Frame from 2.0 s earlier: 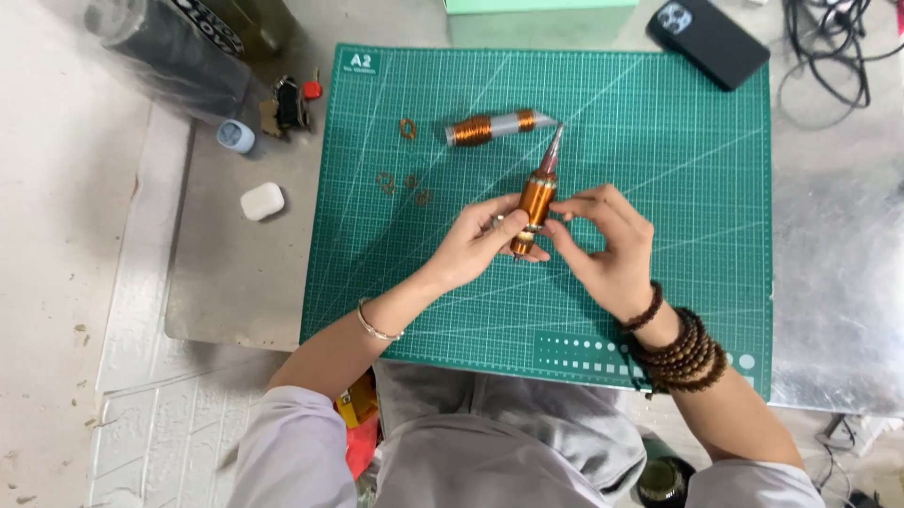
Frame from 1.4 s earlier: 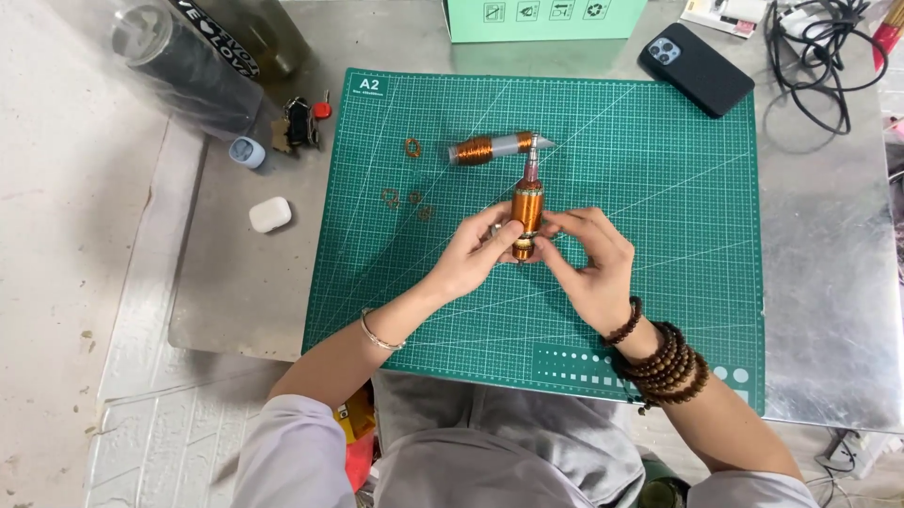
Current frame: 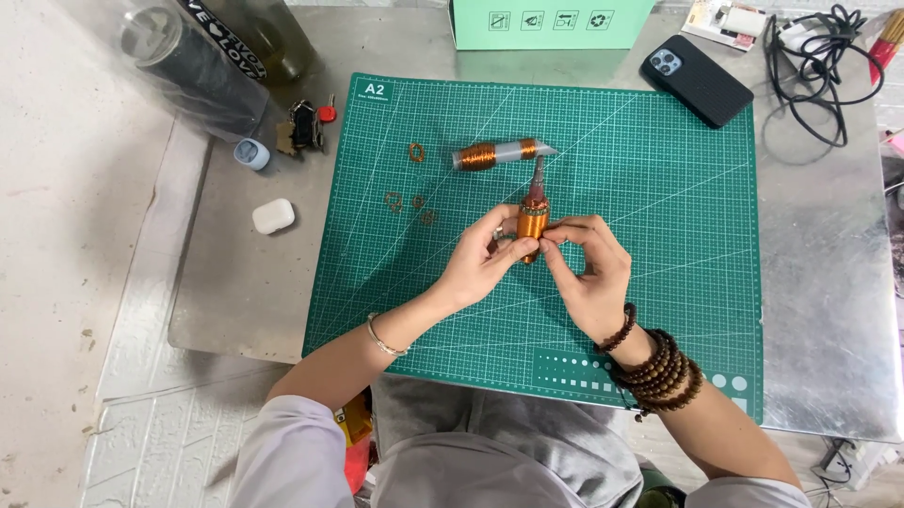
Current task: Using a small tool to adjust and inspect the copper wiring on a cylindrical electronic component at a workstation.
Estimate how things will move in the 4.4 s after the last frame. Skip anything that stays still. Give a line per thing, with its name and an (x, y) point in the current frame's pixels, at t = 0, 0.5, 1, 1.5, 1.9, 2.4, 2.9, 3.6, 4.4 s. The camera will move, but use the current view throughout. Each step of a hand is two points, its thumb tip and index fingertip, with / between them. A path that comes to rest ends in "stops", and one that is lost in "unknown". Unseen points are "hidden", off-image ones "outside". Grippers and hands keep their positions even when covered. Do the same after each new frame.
left hand: (533, 241)/(538, 209) (535, 242)/(539, 212) (530, 233)/(539, 206) (530, 235)/(542, 205) (529, 233)/(542, 205) (527, 234)/(542, 207) (522, 232)/(540, 200) (523, 227)/(531, 212) (515, 233)/(512, 234)
right hand: (544, 238)/(546, 231) (545, 238)/(547, 235) (535, 243)/(546, 228) (534, 243)/(546, 225) (535, 243)/(546, 233) (535, 240)/(542, 232) (523, 245)/(529, 200) (537, 237)/(543, 214) (535, 244)/(541, 217)

